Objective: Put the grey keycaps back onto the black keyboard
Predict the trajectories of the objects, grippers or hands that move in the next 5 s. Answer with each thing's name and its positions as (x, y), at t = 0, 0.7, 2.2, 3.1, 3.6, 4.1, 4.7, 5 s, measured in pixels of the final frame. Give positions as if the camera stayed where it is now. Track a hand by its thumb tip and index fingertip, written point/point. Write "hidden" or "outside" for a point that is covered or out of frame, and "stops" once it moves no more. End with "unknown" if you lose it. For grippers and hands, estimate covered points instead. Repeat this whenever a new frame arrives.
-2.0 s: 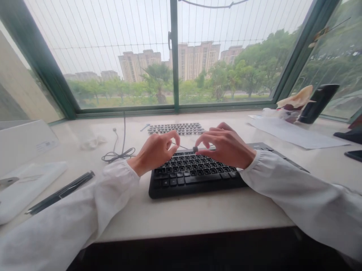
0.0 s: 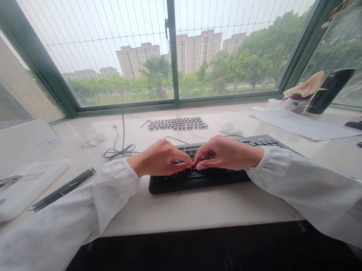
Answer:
left hand: (189, 166)/(193, 167) (187, 171)/(192, 175) (188, 168)/(192, 172) (188, 168)/(191, 172) (188, 170)/(192, 174) (188, 170)/(183, 176) (188, 172)/(179, 178) (187, 171)/(178, 176)

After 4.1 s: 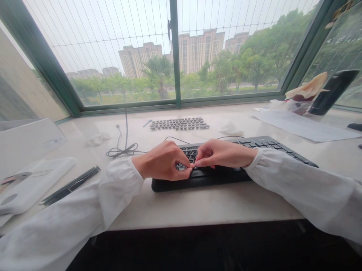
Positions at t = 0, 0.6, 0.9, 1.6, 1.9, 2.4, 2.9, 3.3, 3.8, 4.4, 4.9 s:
left hand: (189, 169)/(185, 175) (190, 171)/(181, 177) (189, 170)/(180, 175) (190, 170)/(187, 175) (192, 170)/(191, 175) (191, 168)/(189, 171) (191, 158)/(190, 163) (192, 160)/(191, 165) (189, 167)/(189, 174) (189, 171)/(194, 175) (190, 172)/(193, 177)
right hand: (196, 167)/(199, 167) (196, 169)/(200, 167) (195, 169)/(200, 166) (197, 168)/(204, 155) (196, 168)/(204, 154) (198, 167)/(196, 164) (196, 164)/(198, 165) (198, 167)/(197, 166) (198, 169)/(197, 166) (199, 169)/(198, 167) (196, 167)/(197, 163)

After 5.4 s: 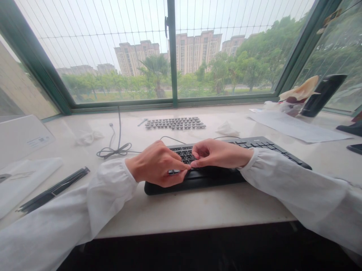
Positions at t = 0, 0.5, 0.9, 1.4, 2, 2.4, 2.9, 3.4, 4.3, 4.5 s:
grey keycap: hidden hidden hidden hidden hidden hidden hidden (175, 126) (190, 134) (196, 140)
left hand: (184, 172)/(180, 176) (186, 173)/(183, 181) (187, 172)/(181, 178) (181, 160)/(185, 163) (170, 143)/(169, 148) (164, 139)/(166, 142) (164, 139)/(165, 142) (164, 138)/(165, 141) (167, 138)/(169, 141) (172, 139)/(169, 145)
right hand: (192, 170)/(200, 161) (192, 168)/(203, 159) (193, 168)/(202, 158) (194, 158)/(204, 151) (196, 145)/(202, 144) (197, 139)/(200, 140) (176, 128)/(176, 127) (174, 128)/(175, 127) (191, 136)/(194, 138) (197, 140)/(211, 147)

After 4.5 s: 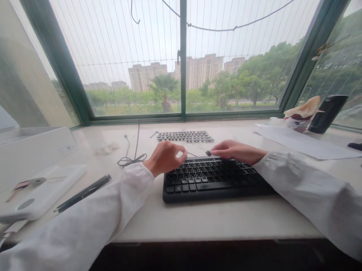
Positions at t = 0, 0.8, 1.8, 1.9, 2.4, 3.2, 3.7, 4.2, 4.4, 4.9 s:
grey keycap: (208, 153) (213, 175) (211, 178) stops
left hand: (185, 152)/(182, 157) (196, 167)/(195, 170) (202, 178)/(209, 178) (202, 180)/(210, 180) (202, 183)/(212, 183) (202, 182)/(210, 182) (203, 185)/(211, 184) (208, 185)/(203, 187) stops
right hand: (210, 153)/(222, 160) (216, 178)/(214, 174) (214, 181)/(214, 177) (214, 181)/(215, 178) (214, 179)/(213, 178) (214, 180)/(214, 178) (212, 178)/(215, 177) (212, 180)/(214, 177) stops

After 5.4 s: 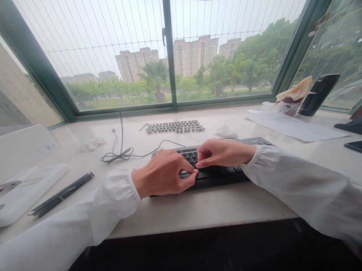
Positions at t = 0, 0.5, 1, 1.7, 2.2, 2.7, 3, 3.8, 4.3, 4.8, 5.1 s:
grey keycap: (198, 169) (198, 169) (196, 169) (193, 164) (193, 163) (193, 164) (196, 167) (198, 170) stops
left hand: (194, 174)/(186, 182) (194, 172)/(187, 179) (193, 175)/(188, 182) (189, 165)/(183, 170) (189, 164)/(187, 169) (188, 166)/(189, 169) (190, 172)/(193, 173) (190, 175)/(194, 176) (190, 173)/(193, 174) (190, 175)/(196, 175) (191, 175)/(196, 176)

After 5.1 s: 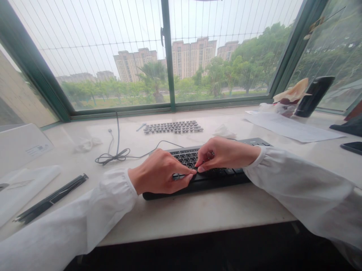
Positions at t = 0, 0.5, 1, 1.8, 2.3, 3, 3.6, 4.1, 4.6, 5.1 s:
left hand: (189, 177)/(195, 178) (188, 177)/(191, 178) (191, 178)/(186, 184) (190, 179)/(186, 182) (191, 180)/(186, 183) (190, 172)/(195, 172) (198, 170)/(190, 174) stops

